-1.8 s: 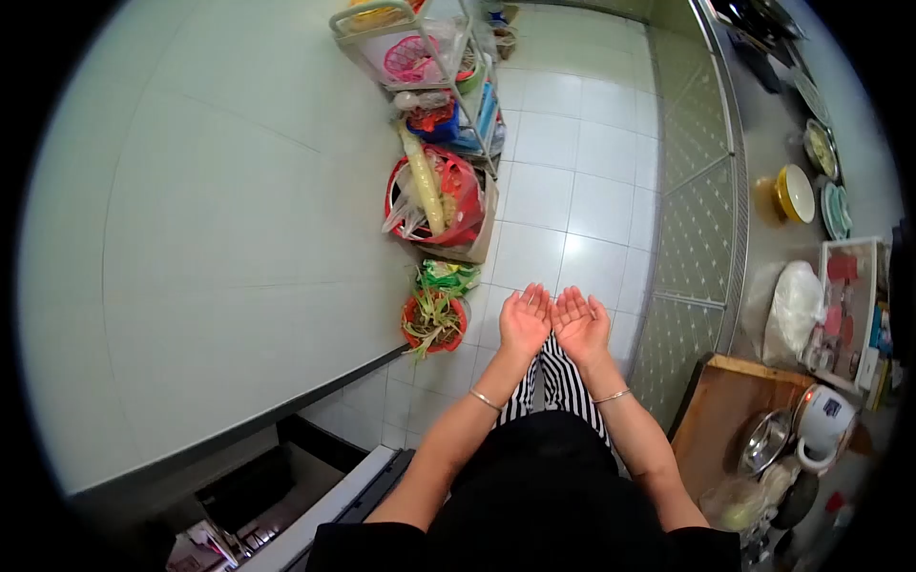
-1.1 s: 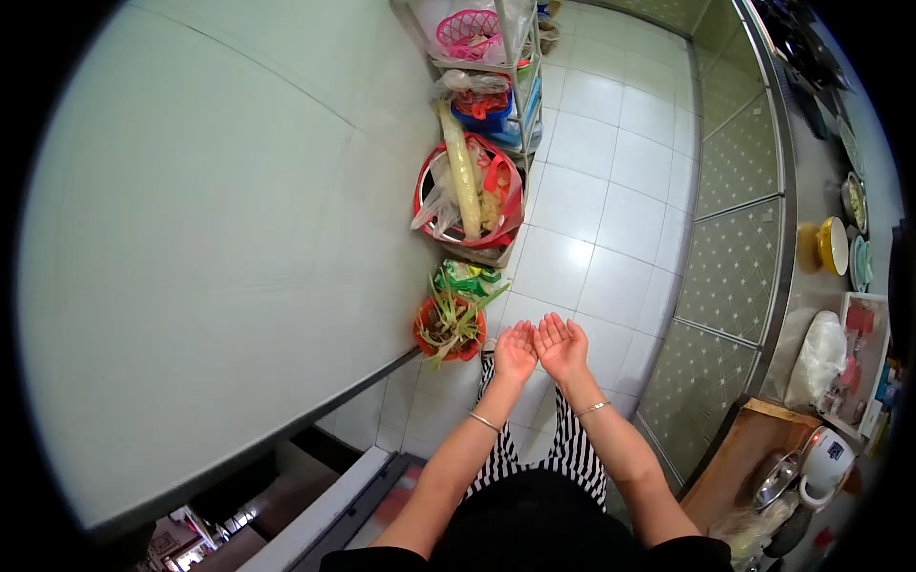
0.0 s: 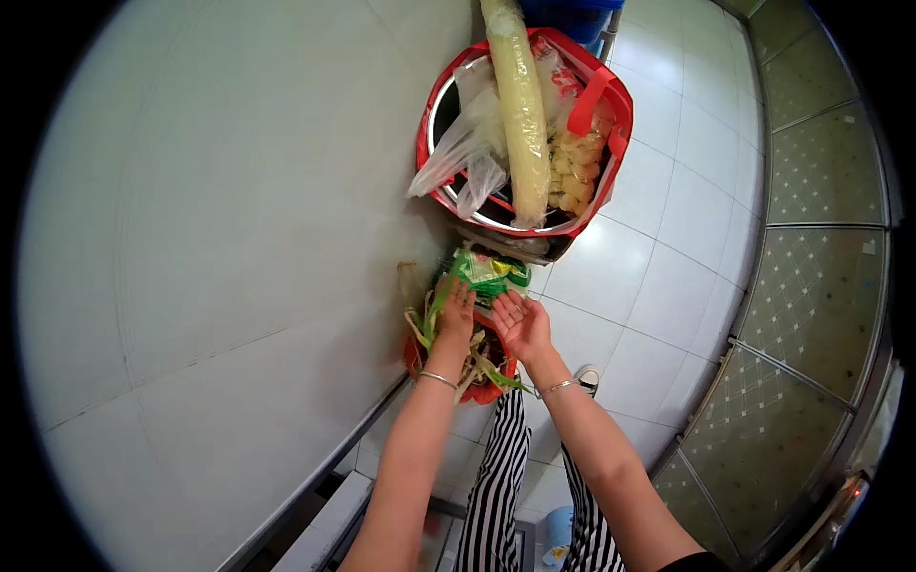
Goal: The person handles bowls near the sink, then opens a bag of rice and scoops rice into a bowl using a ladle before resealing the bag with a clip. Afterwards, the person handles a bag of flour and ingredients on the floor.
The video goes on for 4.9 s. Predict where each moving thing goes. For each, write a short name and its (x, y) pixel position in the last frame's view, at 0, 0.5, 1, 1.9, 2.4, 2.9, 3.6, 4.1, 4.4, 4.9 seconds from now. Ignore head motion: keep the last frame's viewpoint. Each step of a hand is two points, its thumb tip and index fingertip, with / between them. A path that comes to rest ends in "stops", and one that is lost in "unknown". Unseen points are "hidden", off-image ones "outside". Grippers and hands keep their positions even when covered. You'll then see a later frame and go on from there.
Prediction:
green and yellow rice bag: (490, 273) (490, 273) (486, 273) (500, 281) (568, 316) (693, 421) hidden hidden hidden hidden
left hand: (442, 282)/(448, 274) (443, 262)/(446, 272) (471, 280)/(457, 267) (483, 304)/(486, 293) (559, 346)/(563, 338) (701, 501)/(722, 488) unknown
right hand: (526, 298)/(508, 292) (507, 277)/(487, 271) (509, 283)/(496, 282) (504, 291)/(505, 294) (577, 341)/(578, 345) (716, 474)/(712, 481) unknown

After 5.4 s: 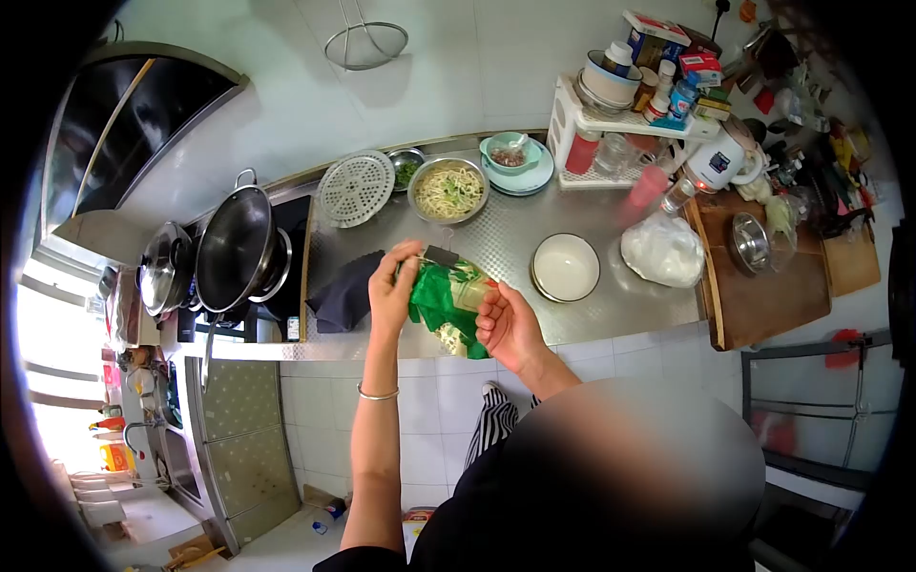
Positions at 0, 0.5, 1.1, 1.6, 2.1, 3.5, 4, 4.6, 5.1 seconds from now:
green and yellow rice bag: (451, 303) (455, 303) (455, 303) (455, 303) (455, 303) (430, 298) (426, 286) (420, 290) (415, 289)
black binder clip: (442, 257) (434, 257) (434, 257) (434, 257) (434, 257) (417, 264) (404, 266) (403, 262) (395, 253)
yellow bowl with white interior: (565, 267) (565, 267) (565, 267) (590, 268) stops
steel bowl of sliced vegetables: (448, 190) (448, 190) (448, 190) (448, 190) (448, 190) (448, 190) (446, 180) (446, 171) (446, 171)
left hand: (414, 259)/(417, 247) (464, 366)/(462, 355) (557, 289)/(534, 274) (578, 287)/(555, 275) (501, 378)/(470, 375) (458, 362)/(406, 346) (463, 327)/(416, 314) (461, 328)/(402, 307) (431, 326)/(394, 293)
right hand: (505, 281)/(495, 300) (618, 300)/(610, 303) (639, 234)/(621, 246) (624, 255)/(613, 258) (541, 334)/(526, 302) (459, 239)/(459, 236) (456, 208)/(447, 210) (479, 268)/(477, 258) (439, 320)/(449, 298)

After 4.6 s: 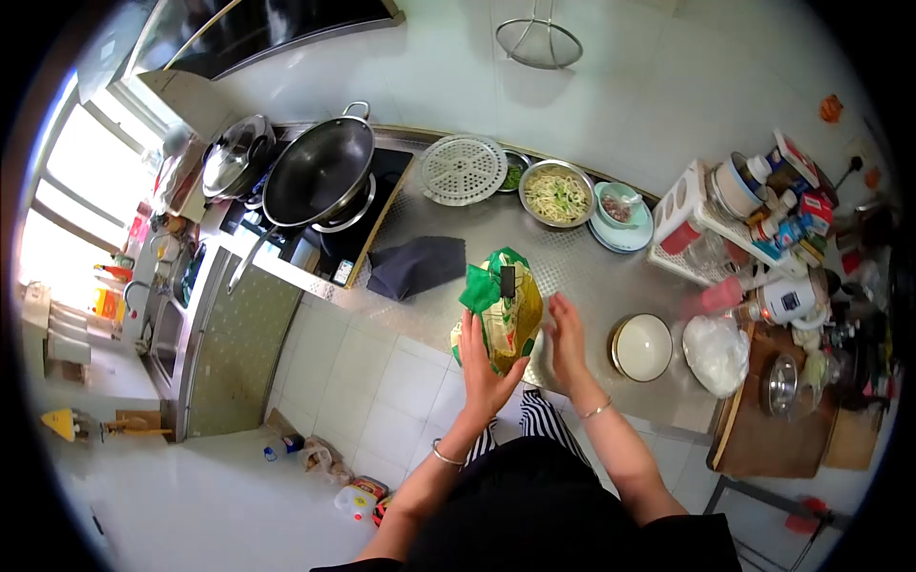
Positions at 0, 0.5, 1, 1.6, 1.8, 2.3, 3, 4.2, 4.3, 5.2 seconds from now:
green and yellow rice bag: (502, 307) (491, 298) (477, 311) (472, 308) (476, 308) (494, 329) (496, 323) (515, 307) (507, 304) (476, 313)
black binder clip: (508, 280) (496, 259) (498, 263) (531, 281) (535, 280) (534, 275) (550, 273) (613, 291) (616, 290) (615, 298)
left hand: (524, 359)/(480, 316) (495, 343)/(476, 298) (488, 327)/(477, 286) (514, 329)/(528, 303) (518, 327)/(533, 301) (523, 293)/(516, 251) (546, 305)/(539, 259) (520, 272)/(513, 246) (489, 271)/(476, 248) (447, 313)/(432, 288)
right hand: (558, 308)/(558, 296) (500, 337)/(515, 319) (528, 331)/(528, 317) (543, 277)/(536, 280) (545, 269)/(538, 280) (553, 263)/(545, 280) (568, 258)/(556, 273) (616, 280)/(622, 285) (623, 281)/(631, 281) (502, 328)/(508, 295)

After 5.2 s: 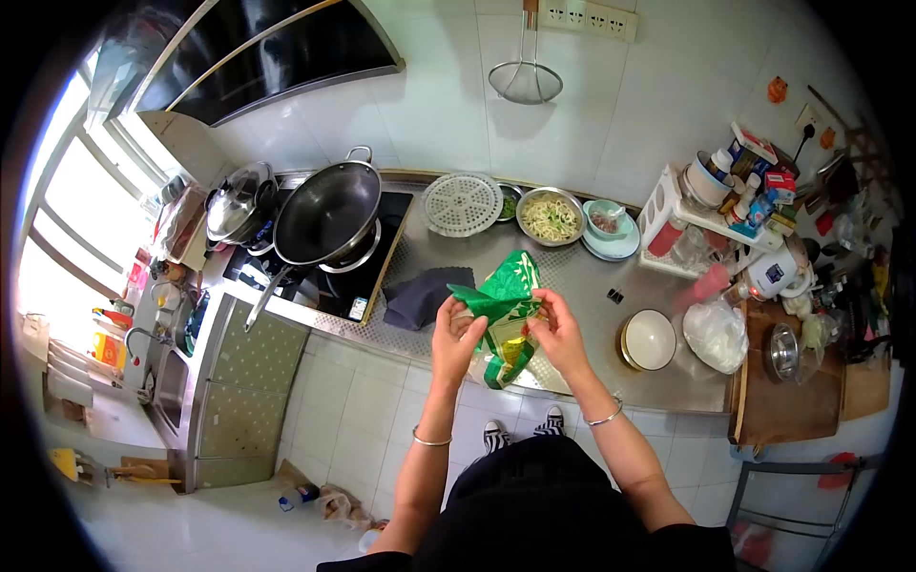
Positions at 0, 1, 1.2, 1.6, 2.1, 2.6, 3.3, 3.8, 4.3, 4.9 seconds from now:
green and yellow rice bag: (504, 317) (503, 299) (500, 303) (505, 322) (515, 311) (499, 304) (516, 293) (512, 297) (515, 301) (528, 296)
left hand: (481, 317)/(462, 298) (500, 330)/(505, 325) (518, 351)/(521, 349) (554, 378)/(555, 367) (533, 281)/(533, 294) (455, 238)/(456, 252) (550, 300)/(546, 256) (540, 380)/(531, 376) (493, 342)/(500, 332) (473, 360)/(493, 348)
right hand: (532, 322)/(533, 293) (526, 329)/(523, 289) (539, 319)/(532, 286) (531, 301)/(545, 280) (558, 271)/(564, 284) (591, 257)/(594, 268) (600, 260)/(601, 268) (528, 252)/(540, 222) (554, 238)/(545, 225) (599, 213)/(580, 199)

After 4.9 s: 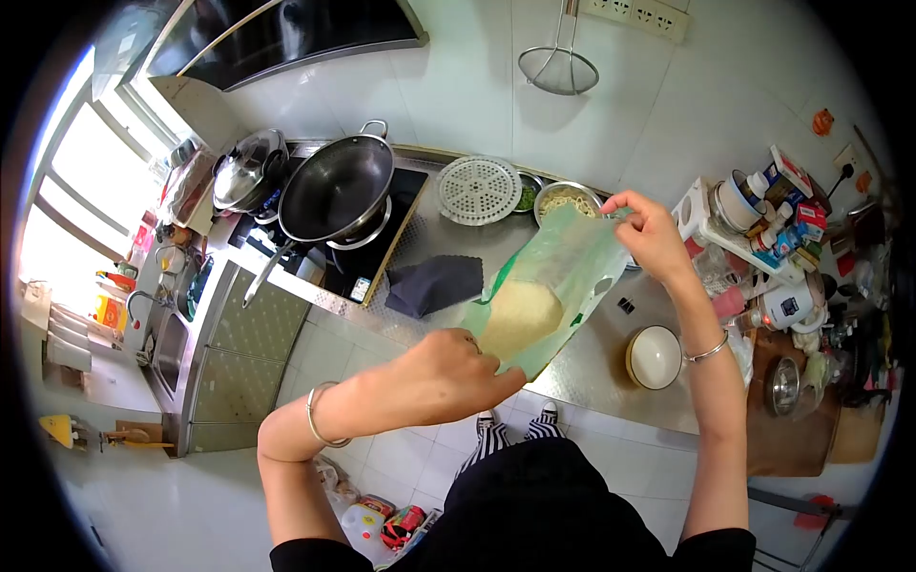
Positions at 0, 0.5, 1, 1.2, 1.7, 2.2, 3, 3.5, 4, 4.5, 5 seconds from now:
green and yellow rice bag: (537, 296) (520, 291) (532, 320) (529, 314) (532, 305) (535, 284) (533, 312) stops
left hand: (468, 386)/(491, 378) (478, 401)/(509, 395) (491, 407)/(496, 403) (487, 408)/(488, 405) (495, 389)/(497, 385) (514, 399)/(516, 363) (331, 424)/(352, 384) (227, 451)/(231, 423) (171, 411)/(172, 391) (146, 335)/(150, 320) (164, 293)/(168, 280)
right hand: (626, 233)/(607, 214) (539, 361)/(552, 347) (586, 392)/(611, 374) (583, 404)/(602, 386) (591, 391)/(599, 383) (556, 395)/(555, 366) (455, 421)/(412, 372) (257, 417)/(244, 400) (175, 369)/(172, 367) (153, 294)/(152, 298) (172, 259)/(169, 264)

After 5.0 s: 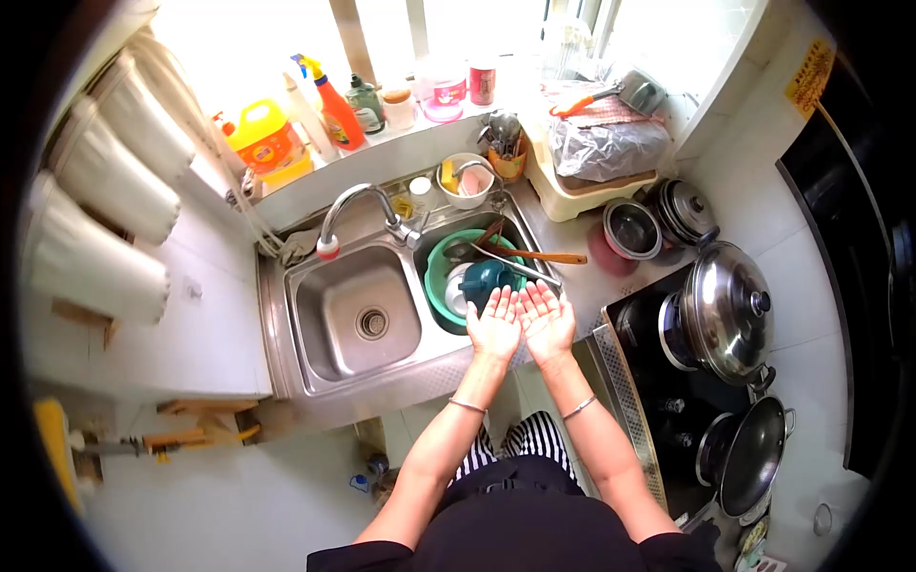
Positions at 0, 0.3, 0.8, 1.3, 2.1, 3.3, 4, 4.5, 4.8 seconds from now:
steel ladle: (501, 260) (501, 260) (489, 254) (491, 248) (562, 317) hidden hidden hidden hidden
left hand: (470, 301)/(499, 290) (474, 268)/(499, 260) (485, 261)/(505, 266) (491, 257)/(502, 262) (558, 283)/(566, 279) unknown
right hand: (563, 296)/(540, 283) (544, 250)/(524, 247) (514, 253)/(514, 254) (515, 261)/(516, 256) (580, 350)/(565, 335) unknown

